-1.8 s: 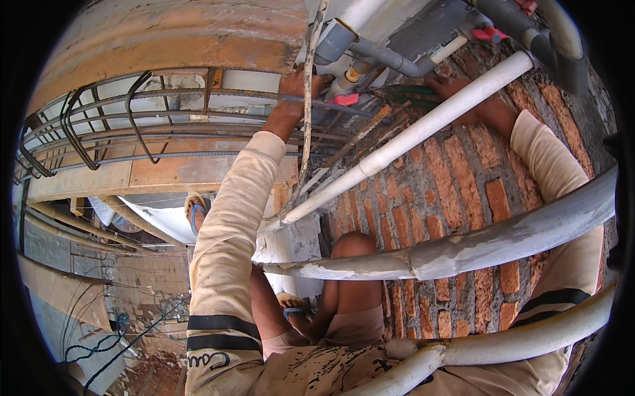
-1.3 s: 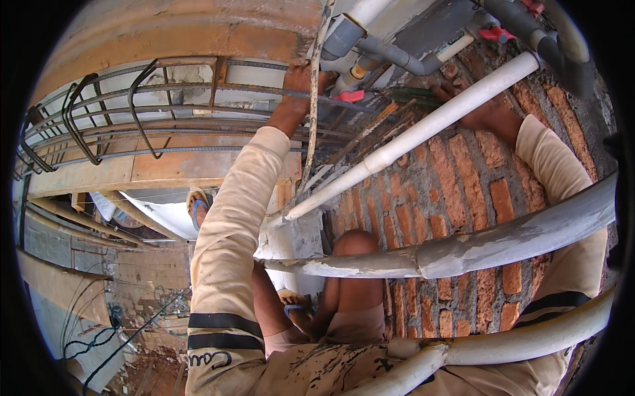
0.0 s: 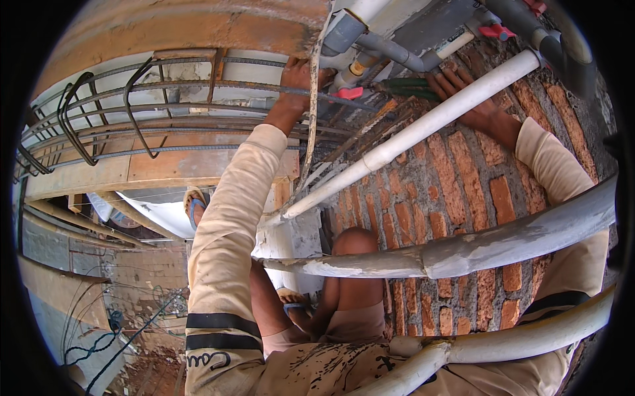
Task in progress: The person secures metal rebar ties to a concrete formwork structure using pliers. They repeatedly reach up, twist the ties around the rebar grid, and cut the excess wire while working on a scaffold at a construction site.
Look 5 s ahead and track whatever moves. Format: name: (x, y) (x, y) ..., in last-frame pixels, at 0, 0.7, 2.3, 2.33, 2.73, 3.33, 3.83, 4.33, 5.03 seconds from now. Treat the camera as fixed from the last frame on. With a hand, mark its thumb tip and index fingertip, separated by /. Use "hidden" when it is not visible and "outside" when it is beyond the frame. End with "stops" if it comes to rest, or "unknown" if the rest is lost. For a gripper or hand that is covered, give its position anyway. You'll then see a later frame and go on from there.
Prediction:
left hand: (326, 77)/(330, 70) (328, 77)/(332, 71) (326, 81)/(330, 74) (326, 81)/(330, 74) (326, 79)/(329, 73) (325, 79)/(328, 70) (321, 94)/(319, 75) (251, 184)/(255, 173) (197, 199)/(200, 189)
right hand: (445, 105)/(429, 79) (442, 110)/(441, 82) (447, 102)/(433, 76) (447, 102)/(433, 77) (439, 91)/(435, 79) (440, 93)/(440, 87) (437, 90)/(436, 86) (441, 103)/(444, 84) (441, 90)/(441, 86)

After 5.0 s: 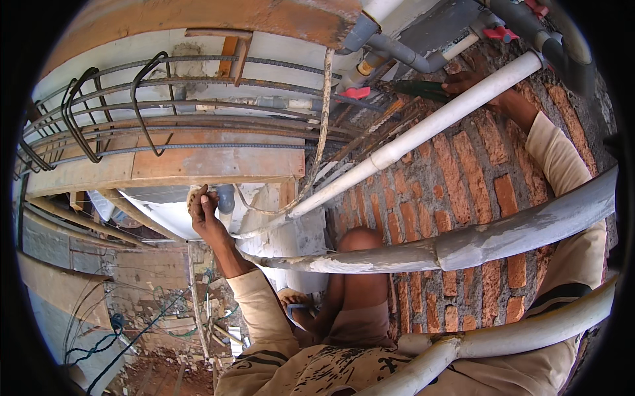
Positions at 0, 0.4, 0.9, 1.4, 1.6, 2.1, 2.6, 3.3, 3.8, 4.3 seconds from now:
thin metal tie wire: (206, 189) (209, 188) (213, 187) (214, 187) (215, 187) (214, 188) (213, 189) (219, 189) (220, 188) (223, 186)
left hand: (202, 197)/(205, 187) (205, 195)/(208, 186) (208, 195)/(211, 186) (210, 195)/(213, 186) (211, 196)/(214, 186) (211, 196)/(215, 187) (212, 198)/(216, 189) (218, 194)/(221, 187) stops
right hand: (446, 91)/(445, 87) (439, 92)/(441, 87) (442, 92)/(440, 77) (434, 95)/(447, 98) (434, 92)/(440, 93) (447, 107)/(435, 79) (439, 94)/(438, 77) (452, 101)/(440, 77) (444, 89)/(439, 82) (448, 110)/(434, 79)

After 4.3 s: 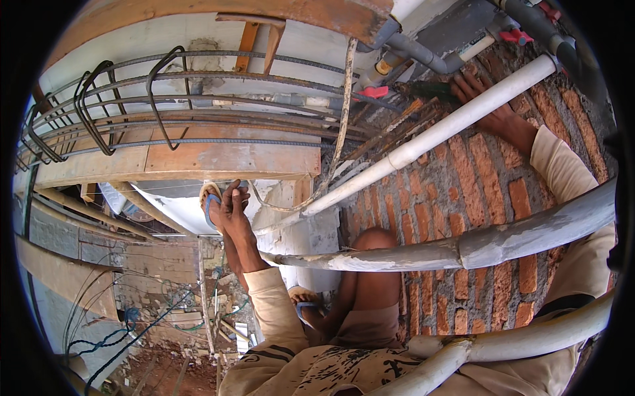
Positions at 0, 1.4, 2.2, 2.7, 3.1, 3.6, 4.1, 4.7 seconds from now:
green-handled pliers: (428, 90) (441, 98) (455, 106) (432, 153) (410, 192) (343, 242) (280, 293) (261, 363)
thin metal tie wire: (238, 181) (239, 183) hidden hidden hidden hidden hidden (226, 386)
left hand: (236, 190)/(237, 181) (237, 189)/(239, 182) (236, 254)/(237, 243) (270, 305)/(269, 294) (287, 319)/(282, 307) (310, 309)/(300, 294) (307, 325)/(278, 320) (242, 387)/(243, 384)
right hand: (464, 112)/(451, 80) (467, 118)/(458, 90) (467, 120)/(465, 105) (442, 152)/(444, 138) (378, 229)/(381, 216) (327, 283)/(331, 272) (292, 312)/(296, 311) (278, 347)/(273, 345)

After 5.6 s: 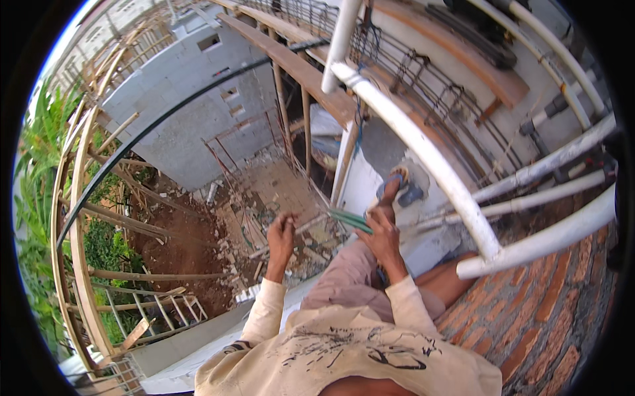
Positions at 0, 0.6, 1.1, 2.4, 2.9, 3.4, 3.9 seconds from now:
green-handled pliers: (345, 218) (318, 225) (281, 228) (431, 254) (441, 245) (451, 237) (451, 237)
thin metal tie wire: (296, 216) hidden hidden hidden hidden hidden (351, 218)
left hand: (290, 221)/(296, 217) (332, 253)/(335, 235) (345, 253)/(349, 234) (288, 209)/(292, 191) (316, 216)/(320, 199) (330, 224)/(336, 212) (330, 222)/(339, 215)
right hand: (357, 231)/(368, 224) (331, 250)/(340, 239) (342, 241)/(344, 233) (401, 256)/(390, 262) (437, 238)/(432, 243) (439, 234)/(439, 239) (375, 214)/(378, 210)

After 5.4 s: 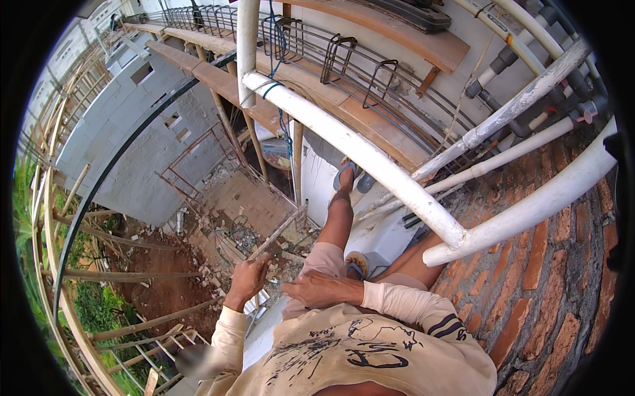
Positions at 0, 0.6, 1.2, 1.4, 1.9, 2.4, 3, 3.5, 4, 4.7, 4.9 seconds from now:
thin metal tie wire: (274, 272) (292, 253) (290, 246) (282, 264) (310, 230) (314, 205) (371, 55) (359, 76) (347, 48) (401, 89) (402, 87)
left hand: (270, 264)/(271, 260) (278, 277)/(280, 269) (271, 261)/(273, 259) (274, 249)/(276, 246) (301, 224)/(303, 220) (296, 197)/(306, 199) (318, 194)/(330, 195) (335, 186)/(341, 185) (346, 88)/(348, 76) (379, 76)/(379, 77) (380, 74)/(378, 73)
right hand: (292, 290)/(292, 284) (306, 251)/(304, 246) (310, 248)/(307, 241) (301, 281)/(296, 277) (316, 244)/(313, 235) (323, 221)/(322, 213) (388, 53)/(391, 62) (359, 74)/(358, 79) (355, 41)/(349, 40) (419, 80)/(413, 85) (417, 80)/(412, 86)

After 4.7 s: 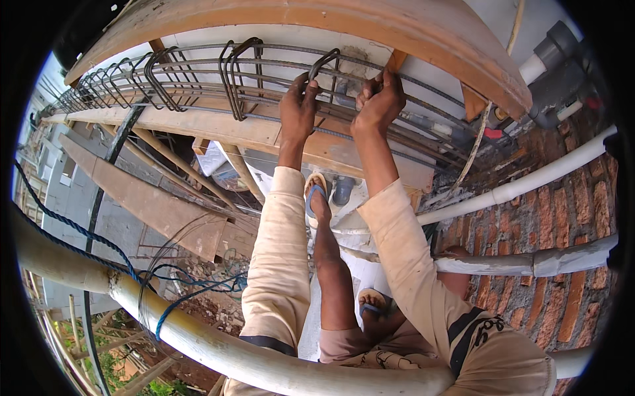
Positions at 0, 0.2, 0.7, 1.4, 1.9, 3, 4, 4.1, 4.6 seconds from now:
thin metal tie wire: (361, 95) (362, 91) (361, 95) (316, 126) (321, 123) (315, 117) (332, 151) (338, 152) (346, 153)
left hand: (316, 81)/(314, 79) (316, 77)/(311, 73) (324, 78)/(307, 72) (340, 47)/(322, 71) (330, 45)/(315, 61) (307, 58)/(302, 58) (309, 99)/(303, 96) (311, 100)/(304, 97) (308, 107)/(304, 101)
right hand: (386, 70)/(379, 82) (383, 72)/(377, 84) (370, 79)/(363, 99) (310, 131)/(321, 126) (315, 133)/(318, 130) (315, 119)/(310, 124) (337, 144)/(335, 145) (340, 147)/(339, 148) (345, 149)/(344, 150)

